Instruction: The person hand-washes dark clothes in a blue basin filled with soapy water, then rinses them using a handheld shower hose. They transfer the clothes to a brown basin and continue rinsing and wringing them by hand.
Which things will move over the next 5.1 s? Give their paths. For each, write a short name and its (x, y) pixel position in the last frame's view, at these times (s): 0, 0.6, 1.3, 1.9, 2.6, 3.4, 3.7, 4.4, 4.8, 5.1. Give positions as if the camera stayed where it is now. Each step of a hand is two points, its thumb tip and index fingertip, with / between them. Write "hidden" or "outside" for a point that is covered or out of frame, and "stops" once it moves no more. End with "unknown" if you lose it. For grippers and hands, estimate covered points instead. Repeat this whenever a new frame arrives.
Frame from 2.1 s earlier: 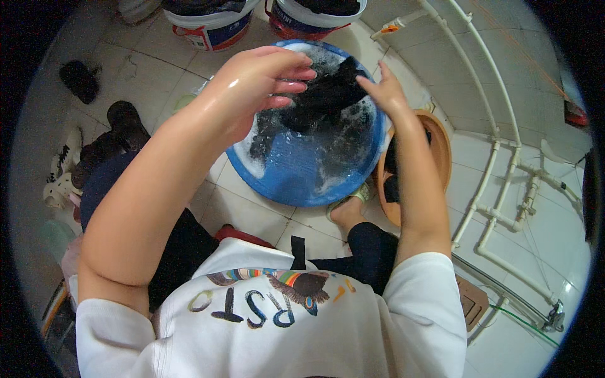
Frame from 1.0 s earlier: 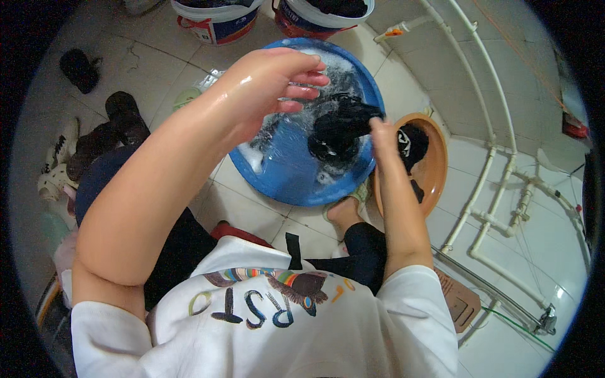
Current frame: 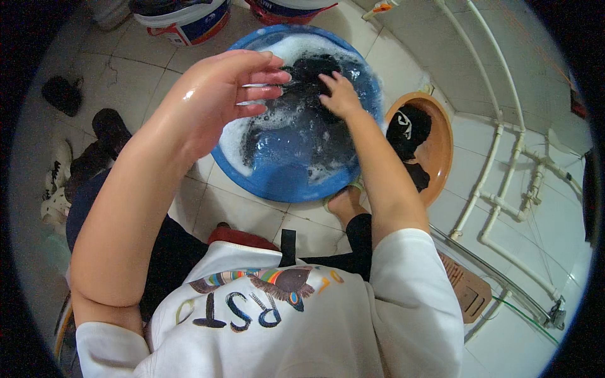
wet black garment: (314, 83) (320, 106) (413, 104) (357, 104) (336, 125) (344, 123) (337, 138) (326, 135) (331, 111) (318, 106)
left hand: (267, 52)/(280, 65) (274, 68)/(283, 79) (325, 111)/(315, 52) (369, 99)/(378, 94) (324, 66)/(354, 78) (325, 80)/(340, 84) (320, 98)/(340, 105) (319, 98)/(329, 102) (317, 97)/(303, 64) (298, 92)/(292, 83)
right hand: (324, 99)/(324, 77) (321, 155)/(326, 150) (482, 180)/(469, 130) (367, 118)/(333, 110) (389, 124)/(354, 107) (396, 109)/(385, 99) (360, 128)/(367, 119) (349, 121)/(359, 119) (386, 111)/(384, 113) (342, 115)/(342, 97)

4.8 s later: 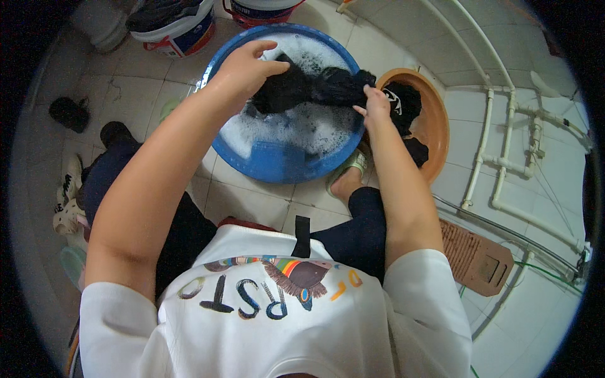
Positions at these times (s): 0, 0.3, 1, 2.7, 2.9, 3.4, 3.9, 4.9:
wet black garment: (312, 88) (305, 93) (317, 99) (307, 106) (308, 94) (337, 82) (321, 77) (356, 82)
left hand: (288, 65)/(275, 45) (270, 63)/(268, 61) (279, 65)/(279, 70) (284, 76)/(284, 79) (285, 87)/(286, 86) (270, 50)/(276, 51) (275, 62)/(277, 65) (296, 103)/(291, 70)
right hand: (368, 85)/(367, 88) (329, 98)/(326, 81) (332, 79)/(331, 83) (310, 103)/(325, 90) (298, 132)/(312, 102) (372, 54)/(358, 50) (338, 70)/(349, 65) (390, 73)/(382, 70)

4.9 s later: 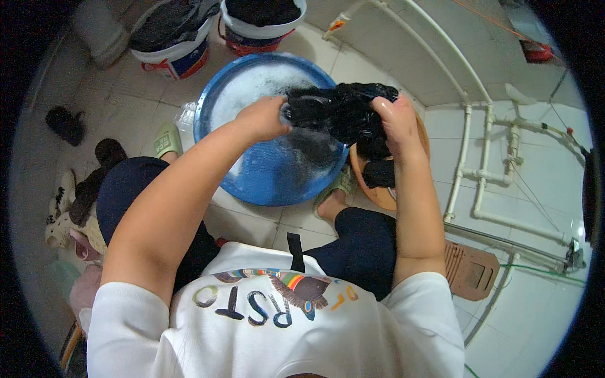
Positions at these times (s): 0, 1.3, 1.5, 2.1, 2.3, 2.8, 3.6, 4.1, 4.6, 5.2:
wet black garment: (342, 112) (309, 89) (300, 101) (303, 95) (301, 103) (299, 115) (405, 141) (402, 148) stops
left hand: (288, 131)/(284, 99) (277, 66)/(296, 72) (275, 66)/(301, 67) (284, 76)/(292, 71) (278, 77)/(285, 75) (294, 94)/(307, 100) (289, 83)/(276, 77) (236, 144)/(224, 148) (220, 143)/(210, 144) (207, 121)/(207, 125)
right hand: (373, 103)/(366, 100) (345, 87)/(322, 79) (313, 104)/(289, 95) (336, 76)/(317, 75) (332, 85)/(326, 83) (296, 123)/(302, 112) (414, 149)/(409, 148) (304, 181)/(303, 181) (295, 181)/(289, 181) (332, 156)/(322, 158)

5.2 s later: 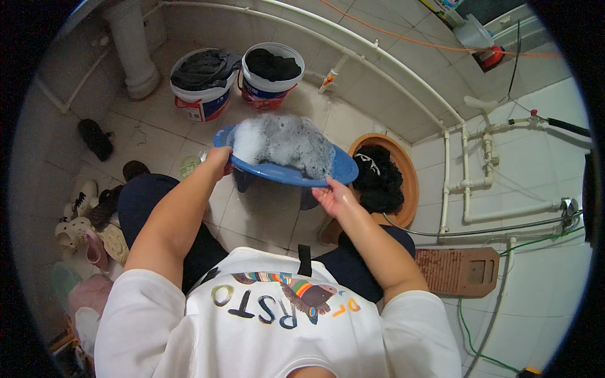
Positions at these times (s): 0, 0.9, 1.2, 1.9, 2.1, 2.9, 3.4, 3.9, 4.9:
blue plastic wash basin: (285, 159) (306, 153) (327, 137) (328, 121) (327, 133) (294, 165) (275, 163) (276, 160) (281, 158)
metal shower hose: (473, 232) (473, 232) (473, 232) (473, 232) (473, 232) (473, 232) (441, 230) (443, 238) (420, 200)
left hand: (232, 151)/(232, 154) (266, 200)/(262, 206) (289, 199)/(284, 205) (296, 192)/(294, 197) (281, 186)/(276, 190) (245, 165)/(247, 174) (232, 158)/(228, 155) (234, 146)/(229, 141) (235, 155)/(233, 147)
right hand: (330, 176)/(322, 180) (326, 146)/(329, 152) (336, 145)/(344, 154) (334, 164)/(348, 171) (343, 153)/(349, 158) (396, 180)/(392, 185) (377, 221)/(379, 217) (383, 192)/(385, 195) (316, 152)/(314, 149)

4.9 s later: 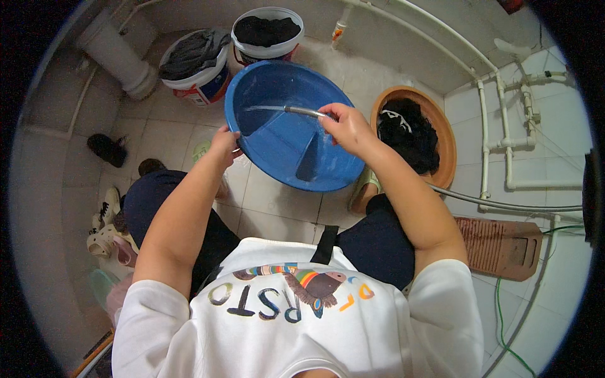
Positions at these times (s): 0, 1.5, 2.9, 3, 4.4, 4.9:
blue plastic wash basin: (295, 127) (297, 125) (286, 128) (284, 125) (296, 139) (303, 138)
metal shower hose: (449, 194) (449, 172) (477, 194) (479, 195) (505, 226) (501, 224)
left hand: (239, 134)/(237, 126) (241, 124)/(238, 120) (259, 111)/(253, 105) (260, 111)/(253, 106) (255, 102)/(246, 110) (260, 100)/(254, 110)
right hand: (322, 119)/(321, 115) (355, 143)/(357, 141) (385, 127)/(387, 121) (386, 127)/(388, 121) (464, 157)/(461, 160) (461, 164)/(458, 167)

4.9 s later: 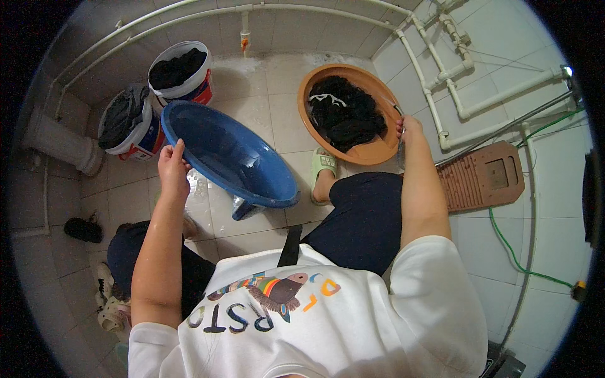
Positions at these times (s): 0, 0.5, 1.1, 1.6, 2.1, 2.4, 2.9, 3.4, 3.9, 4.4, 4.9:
metal shower hose: (458, 157) (459, 158) (453, 137) (459, 145) (458, 145) (461, 151) (459, 159) (461, 162) (460, 157) (459, 149) (452, 153)
right hand: (403, 116)/(401, 120) (403, 115)/(401, 119) (395, 98)/(396, 100) (395, 96)/(399, 97) (407, 109)/(410, 112) (409, 120)/(411, 125) (411, 124)/(410, 131) (412, 126)/(408, 129) (409, 123)/(406, 126) (403, 120)/(400, 122) (401, 117)/(399, 120)

